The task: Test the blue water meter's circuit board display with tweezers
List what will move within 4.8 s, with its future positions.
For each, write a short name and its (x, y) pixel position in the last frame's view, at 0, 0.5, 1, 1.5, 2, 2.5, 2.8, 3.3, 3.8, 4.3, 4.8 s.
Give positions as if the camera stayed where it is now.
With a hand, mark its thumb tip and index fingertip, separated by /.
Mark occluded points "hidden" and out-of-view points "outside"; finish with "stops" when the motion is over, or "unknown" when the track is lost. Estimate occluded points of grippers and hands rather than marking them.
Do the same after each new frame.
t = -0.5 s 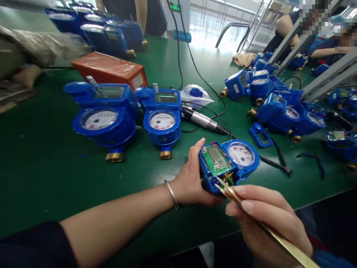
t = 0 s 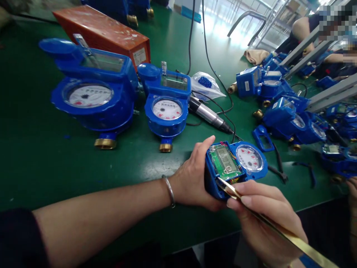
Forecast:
metal tweezers: (268, 222) (244, 221) (236, 219) (260, 223) (253, 220) (249, 217) (240, 219) (235, 228) (246, 225) (258, 222) (256, 226)
left hand: (225, 210)/(213, 138) (228, 207)/(211, 137) (228, 211)/(216, 140) (229, 213)/(217, 140) (227, 210)/(218, 141) (228, 211)/(218, 141) (229, 214)/(219, 142) (233, 212)/(220, 143) (230, 215)/(221, 142) (231, 214)/(214, 140) (231, 215)/(213, 142)
right hand: (233, 204)/(241, 208) (227, 197)/(230, 206) (231, 209)/(227, 221) (243, 202)/(247, 211) (235, 210)/(241, 221) (224, 212)/(234, 219) (220, 215)/(224, 216) (235, 215)/(227, 226) unknown

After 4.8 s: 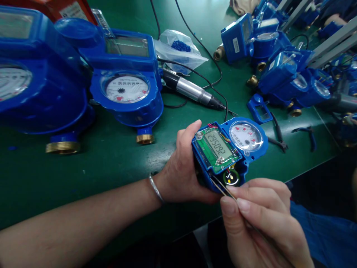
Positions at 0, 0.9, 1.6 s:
blue water meter with exposed circuit board: (228, 151) (231, 154) (235, 159)
metal tweezers: (252, 222) (254, 230) (272, 240)
left hand: (226, 201)/(196, 124) (229, 199)/(201, 127) (231, 201)/(210, 133)
right hand: (234, 196)/(243, 212) (231, 208)/(241, 222) (237, 209)/(250, 224)

